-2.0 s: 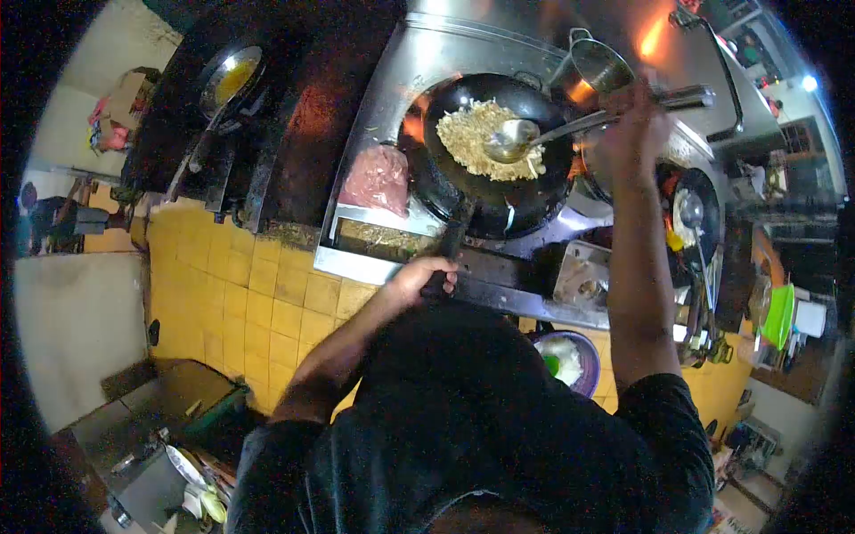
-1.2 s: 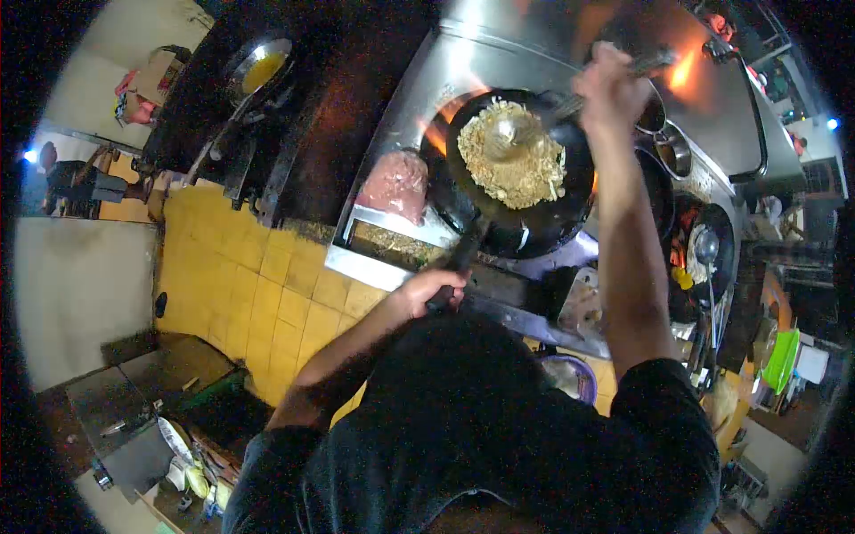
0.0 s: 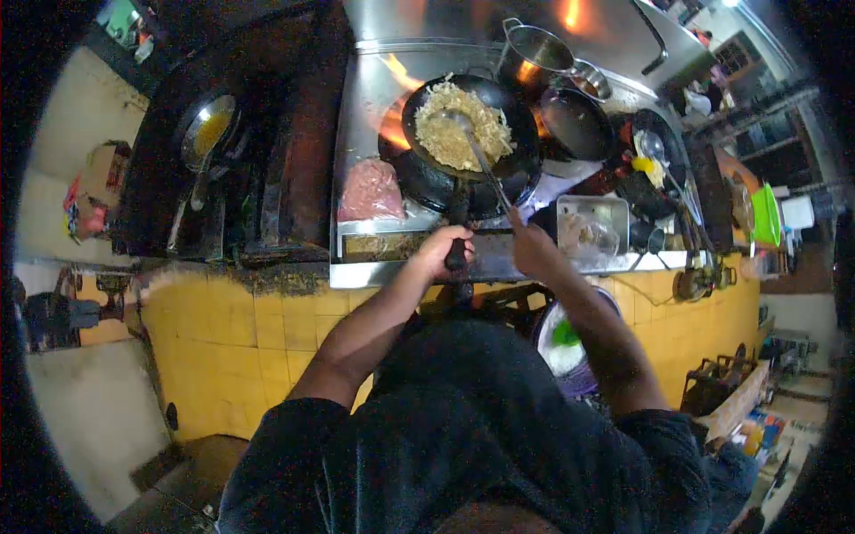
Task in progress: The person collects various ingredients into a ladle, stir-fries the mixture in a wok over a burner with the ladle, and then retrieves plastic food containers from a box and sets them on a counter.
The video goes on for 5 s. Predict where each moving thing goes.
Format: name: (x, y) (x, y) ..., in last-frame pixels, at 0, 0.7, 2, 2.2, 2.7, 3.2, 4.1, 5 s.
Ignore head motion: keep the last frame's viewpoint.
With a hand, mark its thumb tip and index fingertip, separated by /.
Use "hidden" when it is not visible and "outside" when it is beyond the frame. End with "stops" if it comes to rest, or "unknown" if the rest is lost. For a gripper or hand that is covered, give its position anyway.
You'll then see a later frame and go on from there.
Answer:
black wok with long handle: (462, 131) (469, 166) (467, 137) (472, 160) (474, 157) (466, 142) (470, 123) (470, 123)
long steel ladle: (486, 168) (525, 203) (523, 179) (545, 160) (548, 225) (574, 172) (545, 82) (535, 95)
left hand: (469, 231)/(467, 234) (467, 299)/(466, 298) (475, 231)/(469, 233) (476, 290)/(475, 286) (486, 279)/(483, 281) (478, 251)/(477, 250) (420, 471)/(462, 444) outside/(432, 524)
right hand: (520, 243)/(507, 214) (595, 294)/(577, 254) (573, 225)/(559, 202) (613, 239)/(601, 206) (618, 292)/(601, 250) (632, 242)/(618, 207) (546, 43)/(547, 48) (543, 55)/(546, 62)

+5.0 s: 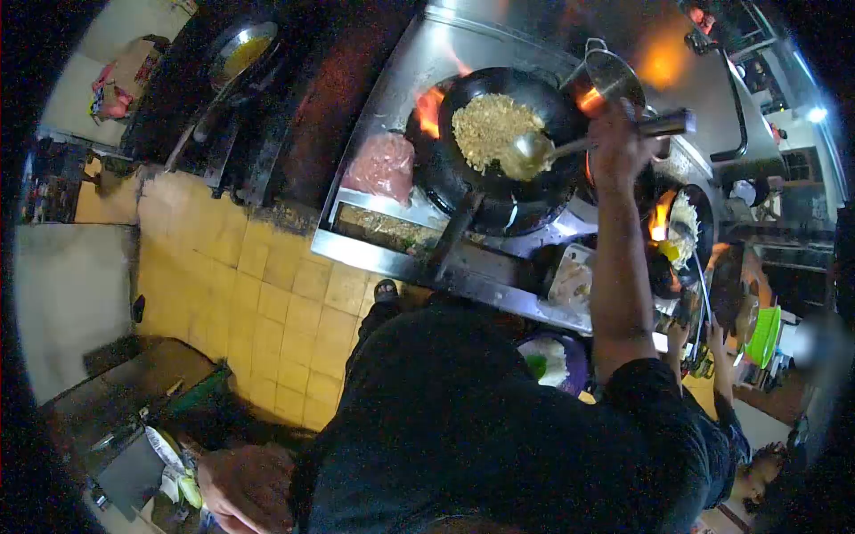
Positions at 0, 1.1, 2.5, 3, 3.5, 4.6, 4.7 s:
black wok with long handle: (505, 136) (505, 136) (505, 136) (502, 160) (491, 187) (505, 148) (504, 147)
long steel ladle: (588, 143) (614, 125) (536, 210) (542, 227) (532, 245) (547, 204) (533, 211)
left hand: outside outside (328, 253)/(346, 248) (467, 263)/(463, 271) (448, 312)/(441, 316) (480, 246)/(480, 246) (480, 247)/(479, 247)
right hand: (615, 102)/(616, 111) (652, 91)/(651, 92) (559, 266)/(551, 246) (562, 315)/(566, 281) (559, 349)/(561, 336) (559, 254)/(554, 239) (554, 263)/(548, 246)

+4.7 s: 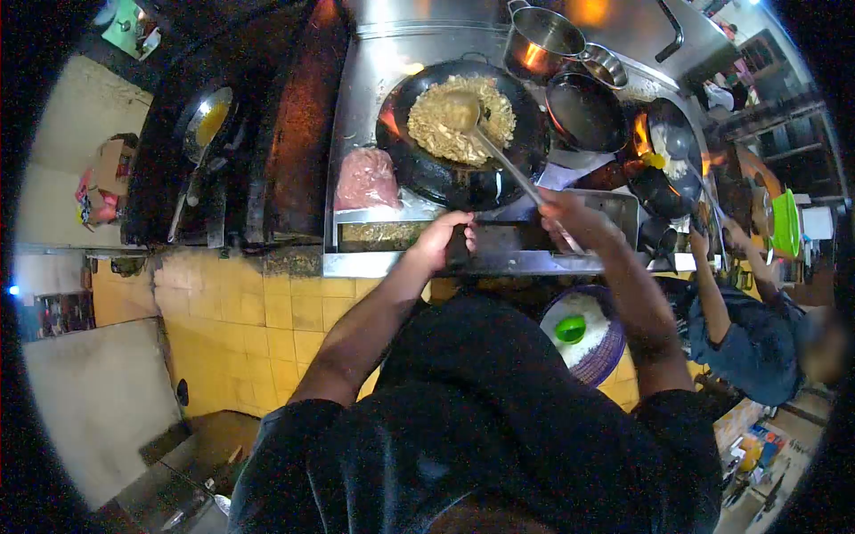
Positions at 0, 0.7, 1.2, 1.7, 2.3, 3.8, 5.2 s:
black wok with long handle: (462, 120) (459, 144) (456, 141) (459, 121) (458, 123) (459, 143) (462, 127)
long steel ladle: (508, 166) (516, 187) (549, 166) (549, 163) (521, 189) (518, 206) (544, 183)
left hand: (470, 214)/(470, 216) (453, 256)/(449, 264) (454, 265)/(456, 265) (465, 215)/(467, 215) (464, 217)/(466, 216) (462, 233)/(455, 238) (459, 215)/(456, 219)
right hand: (544, 205)/(534, 193) (580, 273)/(567, 234) (617, 237)/(605, 202) (583, 191)/(569, 178) (574, 231)/(561, 208) (574, 293)/(564, 252) (593, 221)/(578, 196)

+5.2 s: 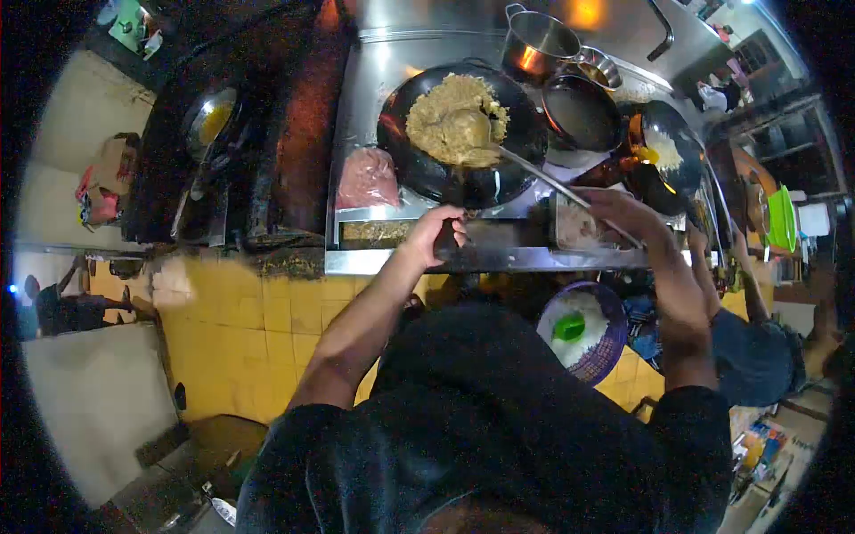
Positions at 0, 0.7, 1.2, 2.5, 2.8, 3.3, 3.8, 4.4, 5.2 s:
black wok with long handle: (461, 125) (458, 145) (457, 131) (459, 144) (458, 136) (459, 123) (460, 120) (462, 139) (464, 119)
long steel ladle: (541, 176) (529, 209) (566, 170) (516, 184) (514, 192) (520, 159) (523, 163) (508, 182) (508, 154)
left hand: (459, 208)/(457, 211) (455, 271)/(455, 282) (460, 230)/(460, 234) (445, 261)/(442, 264) (456, 208)/(450, 216) (460, 214)/(462, 217) (459, 211)/(458, 214) (449, 252)/(444, 259) (460, 210)/(461, 217)
right hand: (589, 211)/(574, 188) (598, 278)/(582, 235) (620, 235)/(609, 204) (575, 259)/(560, 221) (579, 258)/(564, 223) (562, 208)/(553, 194) (576, 203)/(564, 182) (568, 272)/(554, 229) (553, 201)/(550, 197)

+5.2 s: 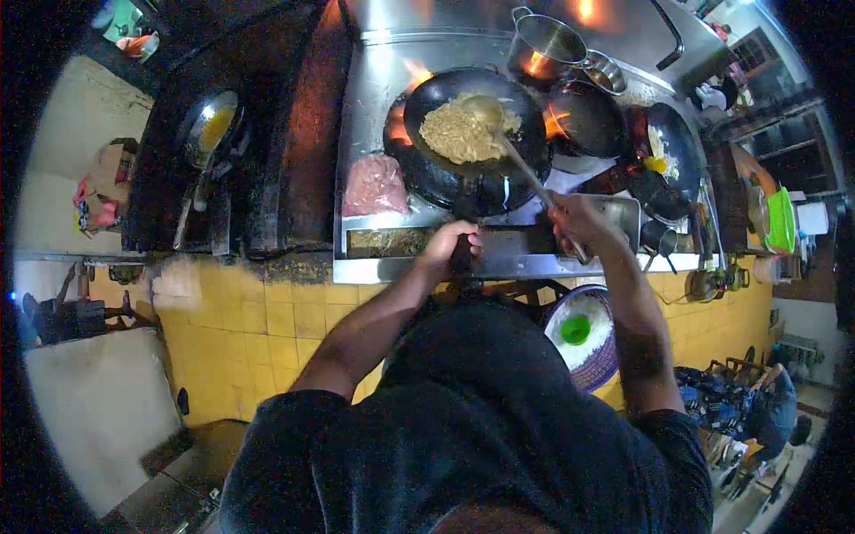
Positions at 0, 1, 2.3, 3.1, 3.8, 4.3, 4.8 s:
black wok with long handle: (473, 125) (465, 141) (467, 126) (477, 129) stops
long steel ladle: (521, 164) (512, 212) (510, 176) (530, 213) (477, 464) outside outside
left hand: (475, 222)/(475, 229) (469, 254)/(468, 270) (453, 221)/(462, 231) (425, 238)/(432, 241) unknown
right hand: (566, 212)/(562, 208) (574, 298)/(561, 257) (533, 232)/(531, 205) (547, 268)/(542, 248) (446, 511)/(463, 487) outside outside

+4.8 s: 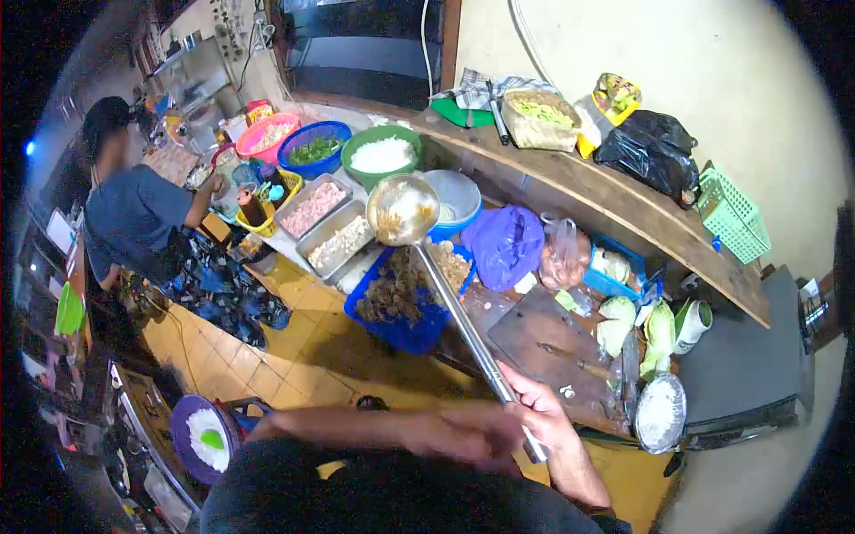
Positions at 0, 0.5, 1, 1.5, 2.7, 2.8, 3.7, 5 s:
long steel ladle: (452, 307) (289, 231) (261, 250) (285, 247) (335, 288) (346, 295) outside outside
small metal tasting spoon: hidden hidden hidden (379, 186) (376, 188) (431, 196) hidden hidden
left hand: (478, 437)/(505, 448) (300, 285)/(306, 277) (225, 297)/(238, 295) (230, 296)/(240, 296) (257, 332)/(267, 332) (272, 346)/(280, 346) outside outside
right hand: (506, 406)/(493, 366) (386, 189)/(390, 196) (480, 111)/(491, 111) (405, 188)/(406, 182) (403, 179)/(403, 184) (455, 182)/(451, 189) (240, 498)/(252, 503) (177, 531)/outside

